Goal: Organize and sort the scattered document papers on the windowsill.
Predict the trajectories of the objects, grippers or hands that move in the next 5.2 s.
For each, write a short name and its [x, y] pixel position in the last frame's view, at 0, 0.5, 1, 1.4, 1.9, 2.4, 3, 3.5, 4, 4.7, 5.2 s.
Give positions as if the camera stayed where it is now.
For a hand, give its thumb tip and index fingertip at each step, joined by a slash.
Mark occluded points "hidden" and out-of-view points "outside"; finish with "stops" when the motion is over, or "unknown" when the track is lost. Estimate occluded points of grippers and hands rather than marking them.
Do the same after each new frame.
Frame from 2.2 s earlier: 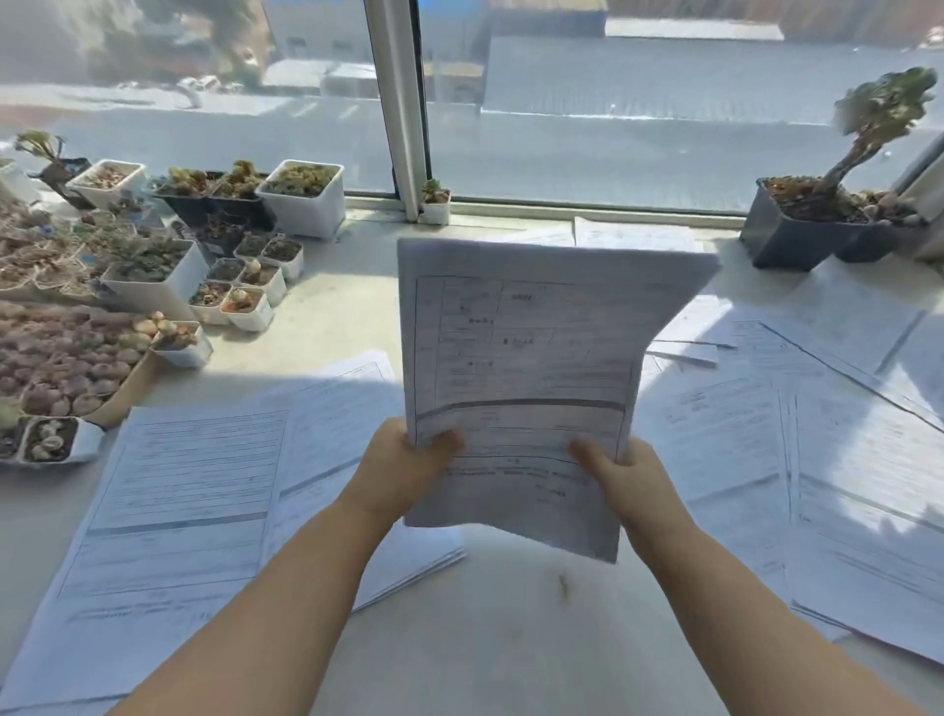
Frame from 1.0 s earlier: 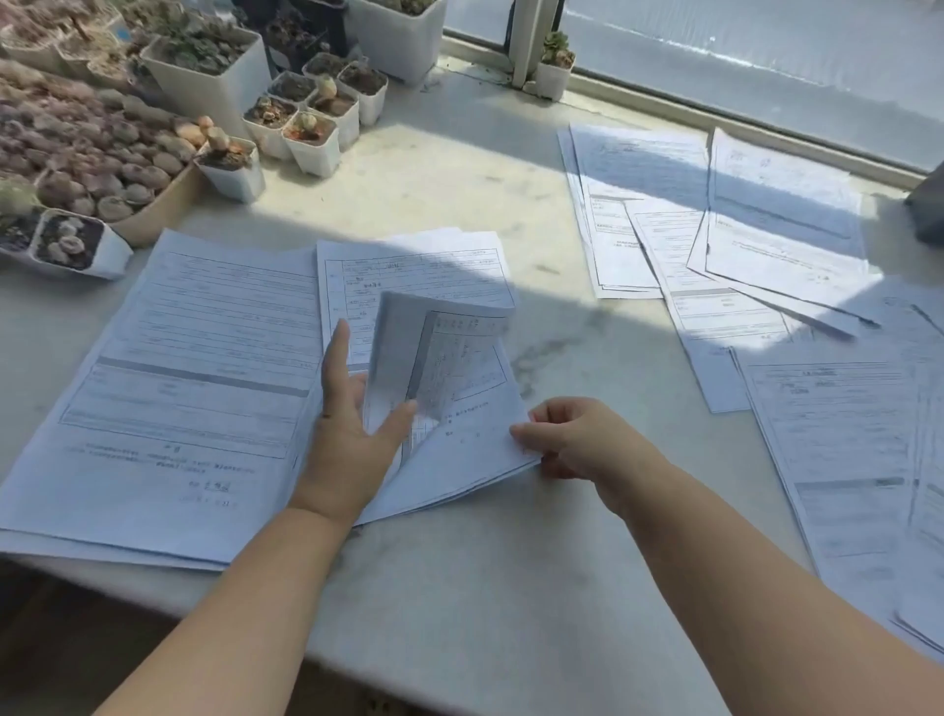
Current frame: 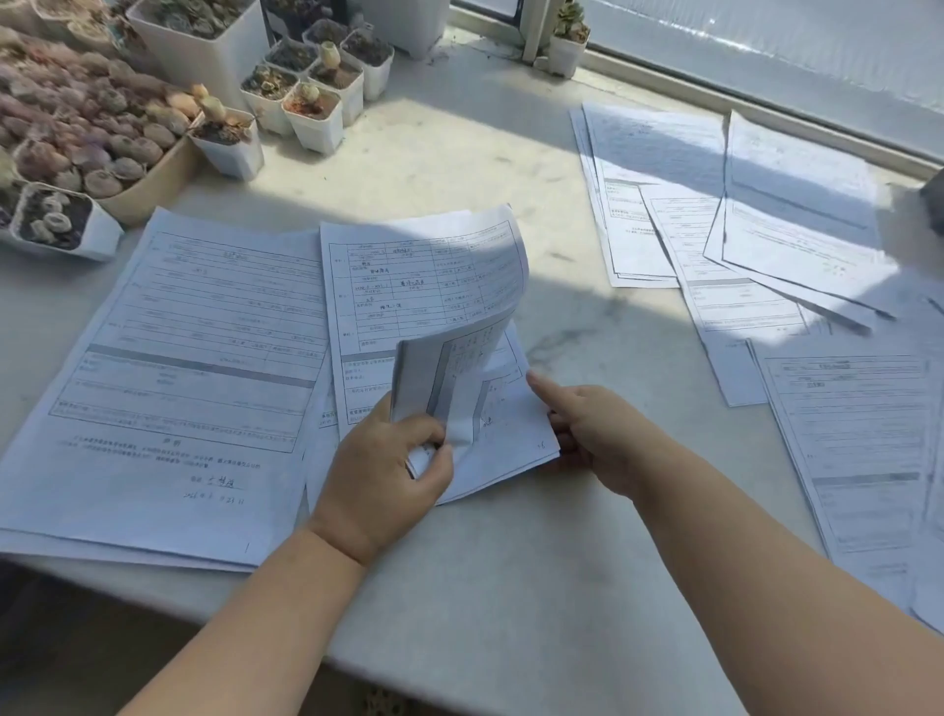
stack of printed forms: [431, 354] [430, 349] [429, 352] [431, 355] [431, 355] [432, 354] [430, 355] [431, 356] [431, 353] [443, 353] [511, 365]
left hand: [448, 444]/[443, 450] [487, 477]/[466, 440] [482, 474]/[464, 441] [459, 441]/[438, 461] [448, 426]/[434, 460] [457, 438]/[437, 406] [494, 479]/[470, 425] [429, 430]/[433, 364] [490, 473]/[464, 424] [475, 464]/[462, 397] [407, 423]/[343, 355]
right hand: [513, 384]/[507, 422] [498, 417]/[537, 430] [489, 406]/[525, 428] [544, 414]/[541, 416] [531, 427]/[530, 432] [529, 436]/[498, 390] [508, 410]/[521, 367] [535, 439]/[544, 405] [514, 426]/[546, 403] [521, 305]/[481, 375] [572, 436]/[555, 415]

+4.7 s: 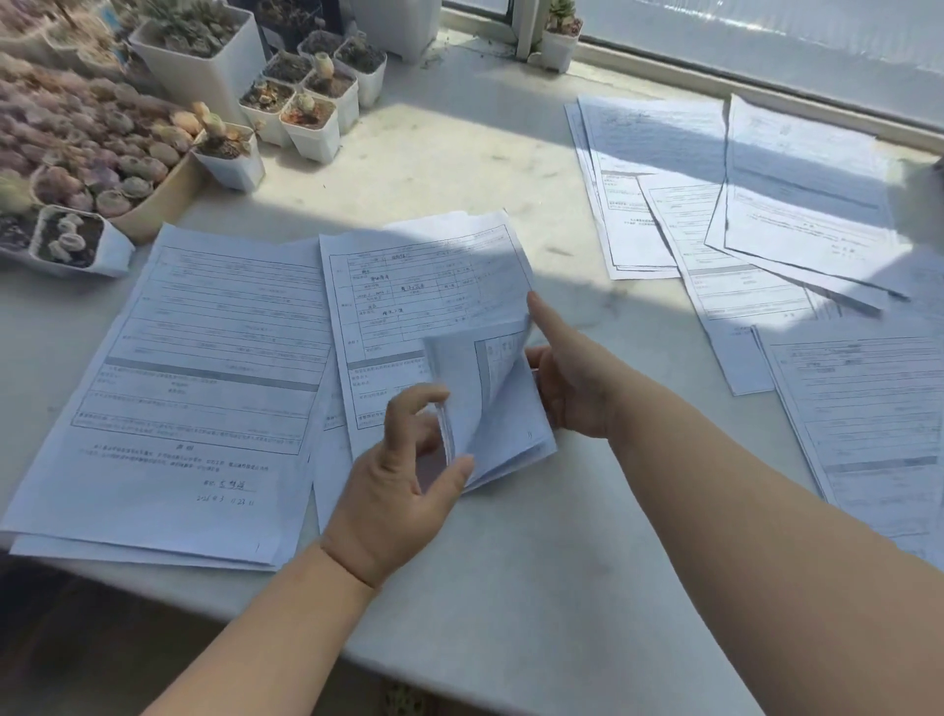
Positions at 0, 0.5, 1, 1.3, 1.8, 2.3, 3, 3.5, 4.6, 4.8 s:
stack of printed forms: [435, 351] [503, 364] [608, 391] [593, 352] [666, 324] [587, 277] [507, 420] [490, 409] stops
stack of printed forms: [867, 446] [867, 446] [867, 446] [867, 446] [867, 446] [867, 446] [867, 446] [867, 446] [777, 475] [788, 474]
left hand: [472, 459]/[457, 393] [406, 422]/[343, 356] [381, 414]/[347, 346] [513, 378]/[481, 336] [576, 325]/[561, 274] [499, 313]/[497, 290] [431, 506]/[498, 453] [828, 578]/[845, 552] [819, 626]/[793, 539] [842, 677]/[811, 555]
right hand: [516, 301]/[480, 372] [571, 429]/[554, 410] [683, 458]/[662, 436] [690, 453]/[656, 415] [746, 336]/[731, 289] [682, 321]/[681, 313] [632, 465]/[633, 428] outside outside outside

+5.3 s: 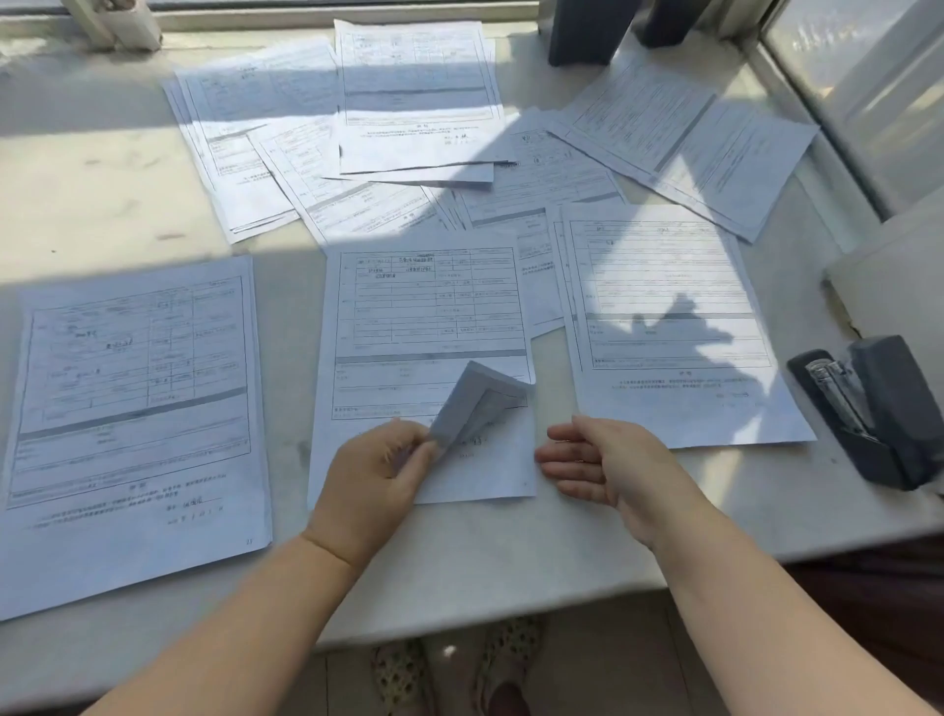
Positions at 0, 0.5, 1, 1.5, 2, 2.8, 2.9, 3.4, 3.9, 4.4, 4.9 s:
stack of printed forms: [425, 362] [432, 375] [432, 375] [438, 370] [433, 368] [430, 365] [436, 366] [476, 299] [461, 271] [424, 407] [409, 403]
left hand: [437, 446]/[437, 457] [409, 412]/[394, 452] [478, 485]/[472, 452] [427, 427]/[398, 474] [395, 414]/[389, 375] [399, 400]/[359, 340] [438, 415]/[480, 410] [377, 350]/[358, 320] [361, 310]/[355, 283] [432, 453]/[454, 413] [580, 409]/[597, 365]
right hand: [566, 423]/[548, 436] [522, 444]/[519, 455] [497, 417]/[552, 448] [521, 435]/[520, 440] [515, 453]/[528, 425] [529, 360]/[508, 406] [504, 340]/[492, 374] [535, 384]/[526, 343] [533, 342]/[514, 307] [513, 426]/[505, 428] [771, 421]/[773, 387]

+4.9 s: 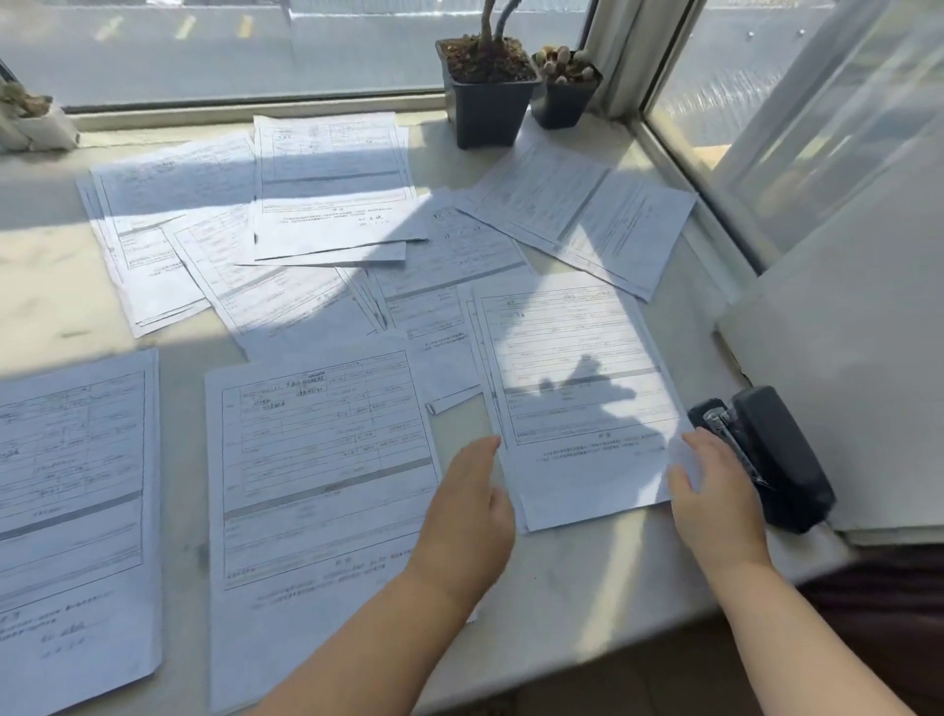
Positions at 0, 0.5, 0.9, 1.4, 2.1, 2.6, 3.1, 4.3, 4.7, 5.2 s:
stack of printed forms: [578, 391] [591, 375] [585, 368] [598, 364] [594, 363] [591, 362] [587, 361] [578, 363] stops
left hand: [489, 482]/[505, 435] [521, 431]/[514, 410] [491, 427]/[502, 412] [491, 417]/[479, 395] [636, 476]/[618, 454] [627, 466]/[618, 458] [578, 414]/[584, 419] [620, 448]/[613, 429] [591, 428]/[601, 393] [644, 478]/[637, 467]
right hand: [677, 473]/[678, 438] [686, 465]/[668, 430] [685, 454]/[677, 449] [655, 458]/[656, 453] [650, 456]/[633, 455] [647, 444]/[631, 445] [645, 458]/[669, 440] [644, 443]/[643, 417] [650, 442]/[648, 401] [658, 388]/[646, 422]

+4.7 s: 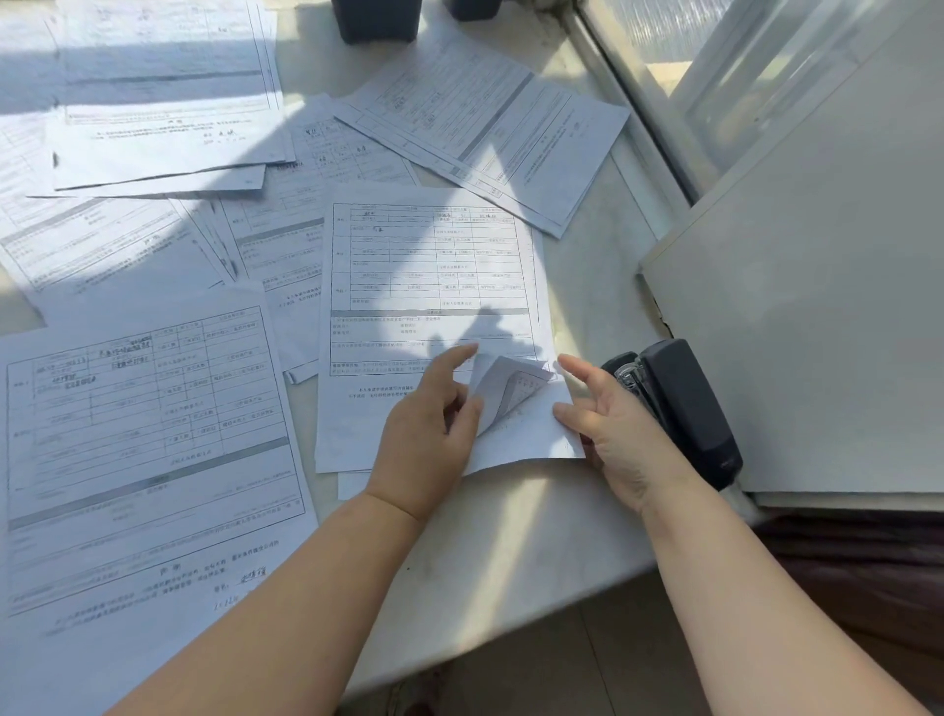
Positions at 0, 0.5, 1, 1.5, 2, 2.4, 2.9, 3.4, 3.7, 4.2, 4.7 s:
stack of printed forms: [435, 322] [443, 324] [487, 358] [252, 266] [221, 467] [221, 463] [206, 465] [141, 340] outside [104, 364] [202, 500]
left hand: [474, 395]/[486, 354] [526, 454]/[526, 439] [350, 521]/[329, 440] [30, 492]/[29, 415] [40, 685]/outside outside [17, 592]/[12, 577] outside outside outside [76, 583]/[83, 507]
right hand: [549, 407]/[550, 359] [558, 344]/[544, 384] [558, 402]/[553, 386] [309, 378]/[308, 309] [255, 547]/[284, 490] [289, 489]/[291, 509] [280, 491]/[260, 498] [178, 452]/[173, 379] [4, 458]/outside [171, 409]/[143, 387] [256, 515]/[236, 491]

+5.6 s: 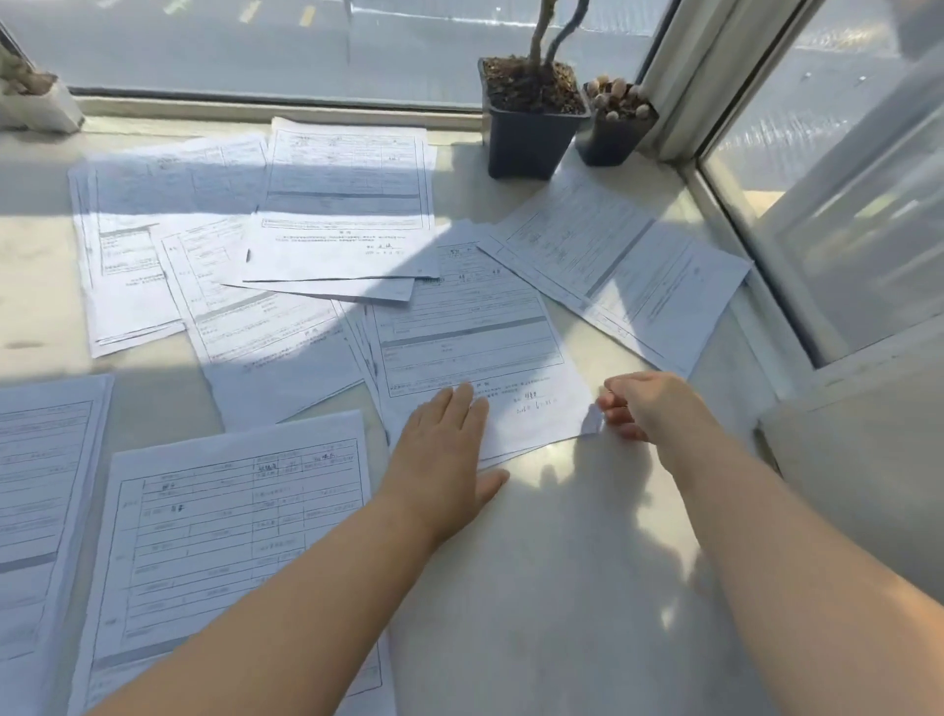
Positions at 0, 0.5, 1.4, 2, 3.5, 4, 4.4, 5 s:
stack of stapled forms: [472, 340] [473, 334] [582, 589] [598, 645] [592, 645] [590, 641] [572, 634] [571, 620]
left hand: [506, 455]/[486, 379] [498, 483]/[476, 419] outside/[604, 698] [563, 682]/[554, 689] outside outside/[552, 617] outside/[602, 695] outside
right hand: [613, 401]/[602, 402] [563, 393]/[555, 385] [658, 693]/[638, 699] [671, 709]/outside [640, 678]/outside [651, 679]/[660, 710] [638, 647]/[694, 706] [706, 591]/[642, 637]

